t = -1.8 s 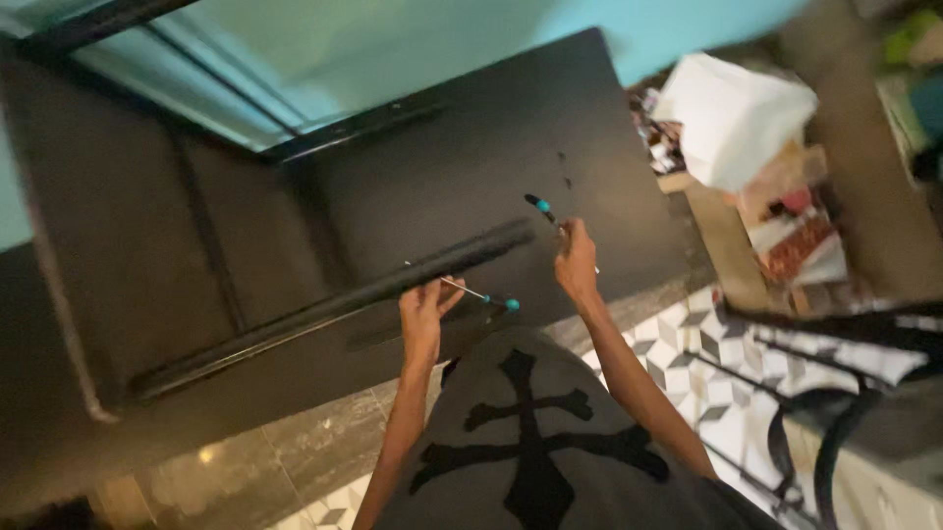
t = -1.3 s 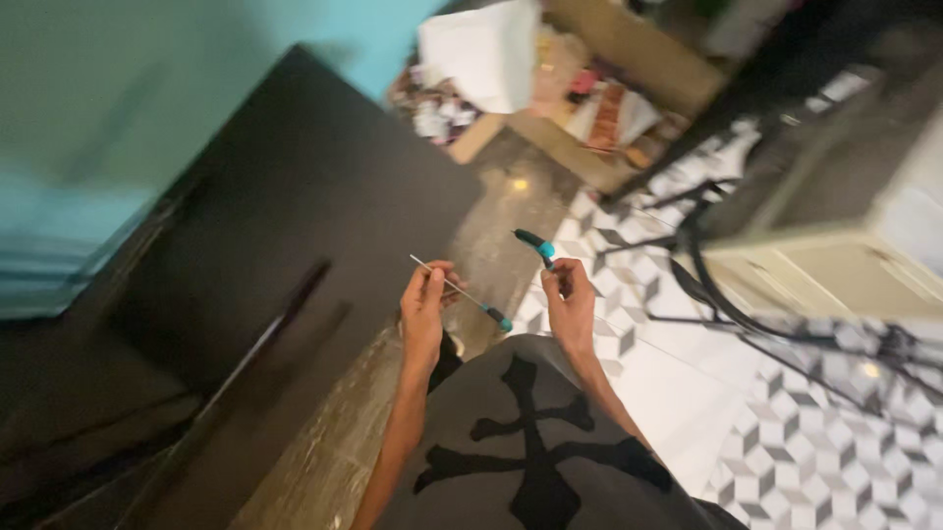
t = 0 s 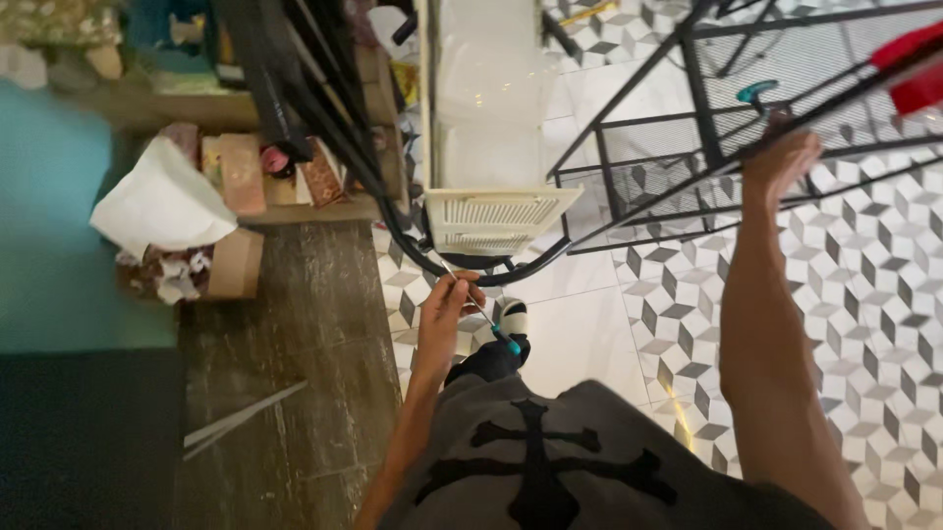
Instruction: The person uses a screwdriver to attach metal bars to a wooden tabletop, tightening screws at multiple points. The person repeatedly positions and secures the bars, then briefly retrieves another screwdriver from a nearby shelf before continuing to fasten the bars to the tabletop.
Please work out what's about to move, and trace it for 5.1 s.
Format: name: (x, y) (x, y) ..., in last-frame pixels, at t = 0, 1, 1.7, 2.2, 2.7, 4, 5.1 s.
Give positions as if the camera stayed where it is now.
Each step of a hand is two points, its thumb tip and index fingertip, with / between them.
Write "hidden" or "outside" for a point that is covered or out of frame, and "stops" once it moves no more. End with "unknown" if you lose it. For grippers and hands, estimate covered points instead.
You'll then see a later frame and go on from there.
teal and black T-handle screwdriver: (489, 318) (346, 399) outside outside outside outside outside
left hand: (462, 284)/(477, 281) (309, 389)/(324, 373) outside outside outside outside outside
right hand: (778, 128)/(778, 126) (380, 413)/(368, 390) outside outside outside outside outside

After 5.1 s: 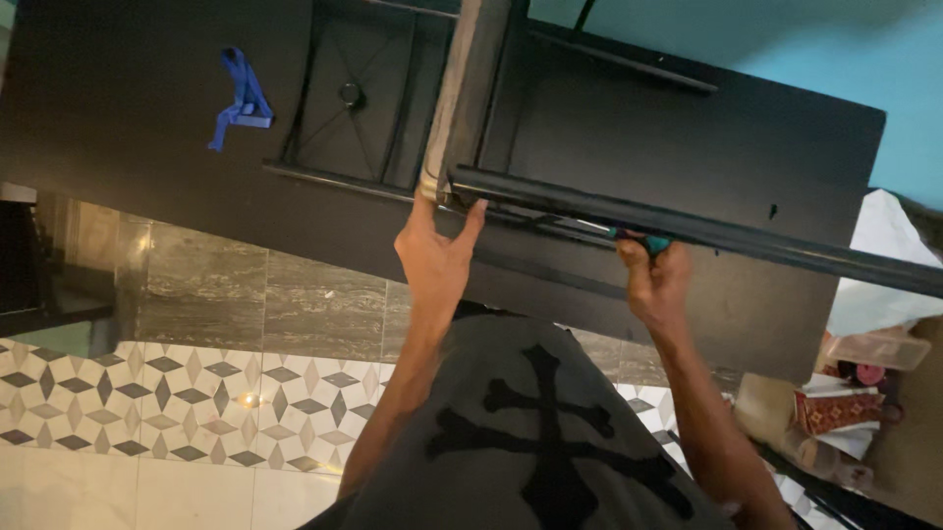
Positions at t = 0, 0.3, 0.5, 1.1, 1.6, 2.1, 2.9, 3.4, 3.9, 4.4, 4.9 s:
teal and black T-handle screwdriver: (604, 230) (602, 223) (594, 222) (594, 220) (590, 224) (587, 225) (590, 229) (580, 238) (581, 233) (584, 228) (574, 220)
left hand: (481, 200)/(449, 174) (478, 199)/(447, 175) (476, 193)/(443, 173) (471, 195)/(436, 177) (469, 192)/(436, 175) (516, 234)/(493, 214) (537, 213)/(551, 214) (544, 222)/(564, 218) (544, 218)/(561, 218) (485, 221)/(458, 217) (461, 193)/(417, 173)
right hand: (626, 242)/(629, 242) (625, 240)/(626, 234) (628, 240)/(629, 255) (604, 237)/(624, 254) (604, 249)/(629, 260) (600, 255)/(616, 256) (639, 215)/(613, 243) (649, 222)/(641, 251) (626, 245)/(627, 224) (621, 257)/(639, 227) (604, 252)/(619, 226)

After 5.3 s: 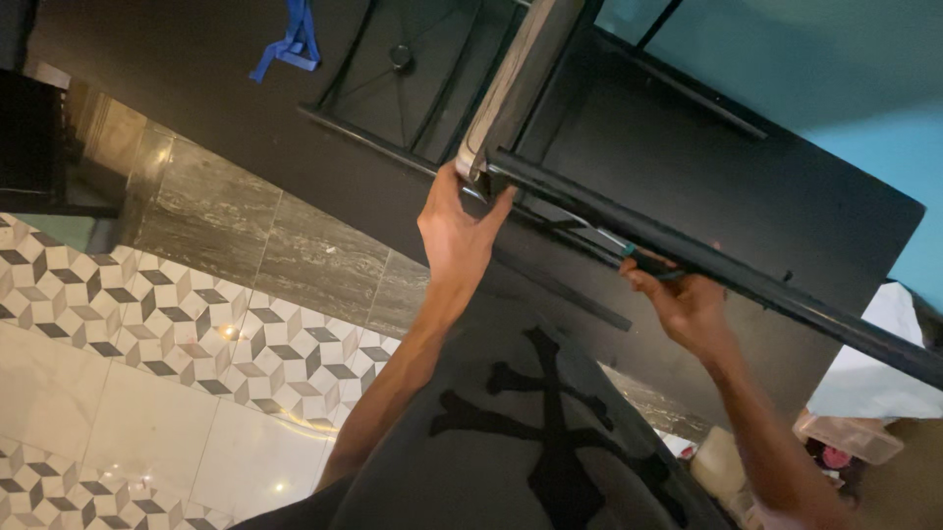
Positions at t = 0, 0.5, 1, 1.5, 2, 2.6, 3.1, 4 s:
teal and black T-handle screwdriver: (614, 240) (625, 240) (621, 238) (620, 232) (618, 231) (623, 232) (636, 231) (632, 231)
left hand: (509, 185)/(472, 158) (515, 186)/(475, 161) (517, 186)/(479, 155) (521, 180)/(481, 154) (521, 184)/(483, 159) (527, 211)/(481, 190) (571, 193)/(584, 192) (575, 195)/(587, 203)
right hand: (630, 279)/(632, 265) (682, 249)/(669, 256) (677, 245)/(653, 253) (654, 243)/(655, 275) (655, 246)/(662, 279) (685, 218)/(665, 250) (661, 254)/(758, 211) (660, 254)/(684, 263)

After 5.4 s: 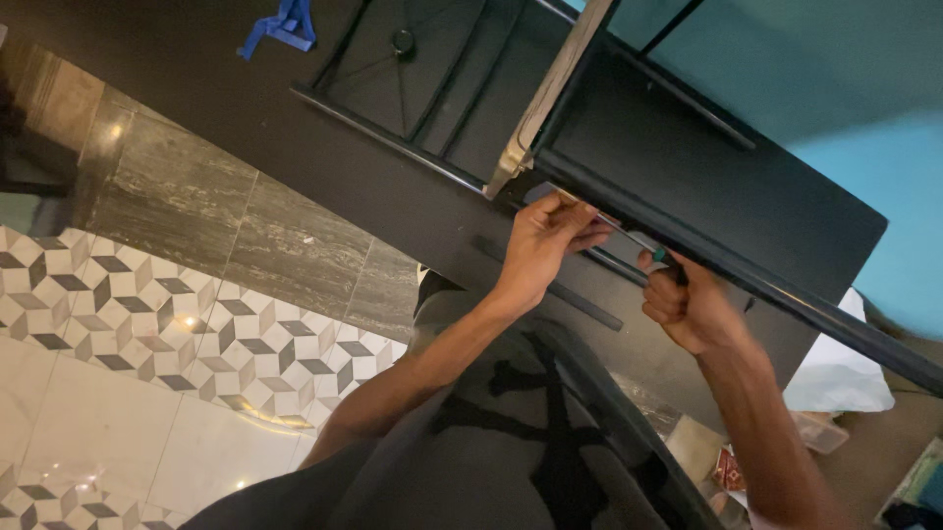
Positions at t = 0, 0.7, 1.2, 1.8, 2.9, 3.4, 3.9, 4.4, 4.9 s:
teal and black T-handle screwdriver: (637, 240) (634, 236) (624, 243) (625, 250) (626, 248) (613, 250) (619, 246) (616, 257) (617, 261)
left hand: (586, 207)/(600, 210) (579, 201)/(595, 207) (573, 204)/(586, 206) (580, 219)/(597, 213) (570, 209)/(584, 210) (564, 214)/(578, 209) (568, 210)/(582, 214) (573, 221)/(574, 231) (572, 227)/(583, 234)
right hand: (686, 238)/(648, 269) (646, 257)/(657, 245) (688, 279)/(636, 275) (674, 263)/(666, 289) (657, 268)/(658, 219) (687, 226)/(668, 247) (697, 247)/(682, 247) (647, 298)/(659, 268) (644, 294)/(663, 283)

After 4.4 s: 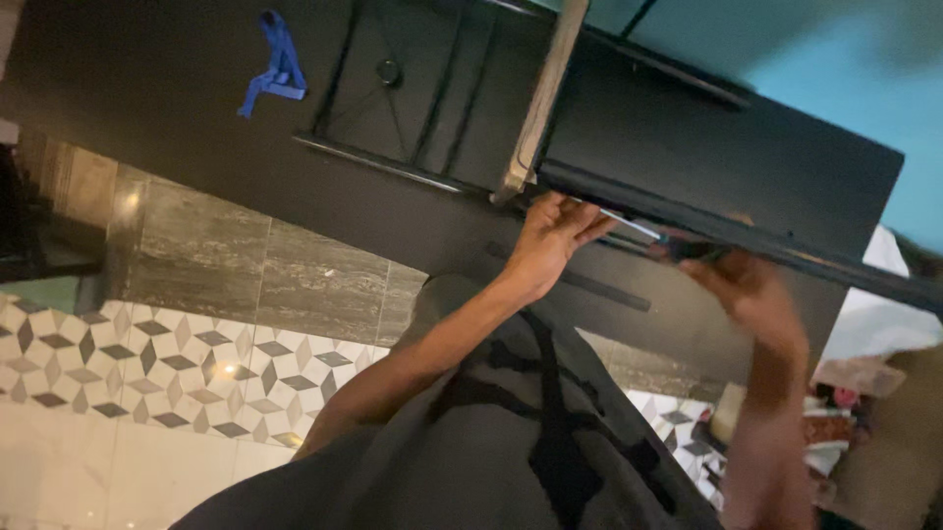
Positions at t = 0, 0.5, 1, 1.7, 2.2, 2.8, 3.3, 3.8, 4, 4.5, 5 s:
teal and black T-handle screwdriver: (642, 231) (643, 235) (651, 233) (653, 251) (615, 241) (623, 223) (642, 215) (642, 206) (648, 205) (664, 196) (643, 206)
left hand: (592, 205)/(595, 214) (592, 210)/(604, 215) (594, 212)/(611, 218) (595, 223)/(608, 223) (559, 207)/(571, 203) (557, 195)/(569, 187) (578, 191)/(599, 185) (503, 187)/(483, 152) (509, 181)/(487, 147) (509, 184)/(488, 149) (497, 178)/(478, 142)
right hand: (682, 265)/(688, 234) (676, 262)/(694, 248) (701, 249)/(703, 261) (724, 296)/(714, 261) (652, 285)/(662, 245) (674, 256)/(671, 221) (710, 224)/(690, 233) (705, 196)/(704, 235) (705, 191)/(707, 234) (715, 202)/(718, 242) (679, 223)/(703, 244)

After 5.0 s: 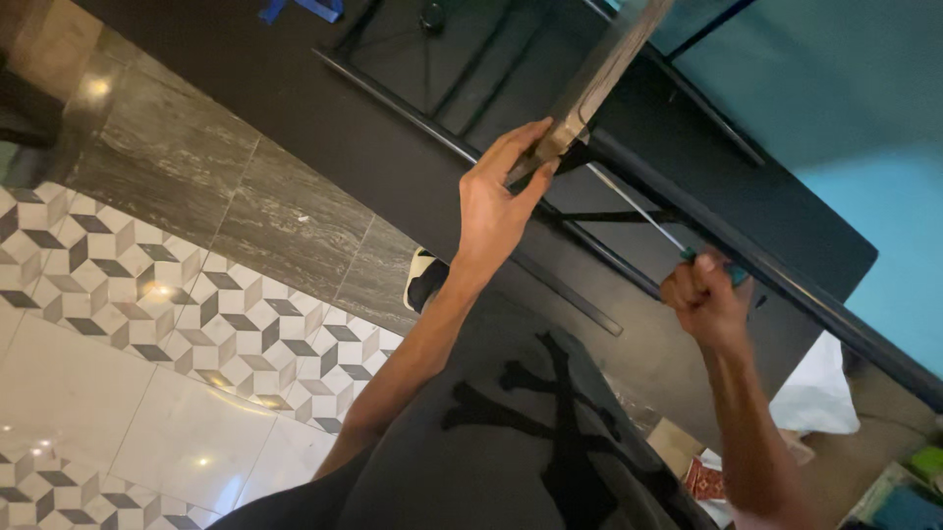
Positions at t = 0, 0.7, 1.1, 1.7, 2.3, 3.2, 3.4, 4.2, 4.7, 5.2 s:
teal and black T-handle screwdriver: (670, 237) (639, 239) (633, 228) (642, 228) (631, 227) (636, 234) (643, 236) (653, 240) (653, 238) (648, 233)
left hand: (551, 163)/(545, 119) (529, 166)/(523, 129) (544, 192)/(506, 166) (591, 188)/(601, 193) (590, 192)/(605, 196) (592, 187)/(608, 186) (598, 187)/(614, 186) (606, 190)/(623, 188) (605, 187)/(627, 188) (594, 182)/(615, 184)
right hand: (701, 263)/(715, 291) (648, 277)/(669, 299) (638, 275)/(657, 284) (720, 267)/(659, 264) (661, 275)/(663, 268) (723, 284)/(742, 248) (684, 282)/(699, 250) (695, 285)/(697, 268) (695, 282)/(695, 253) (707, 290)/(690, 274)

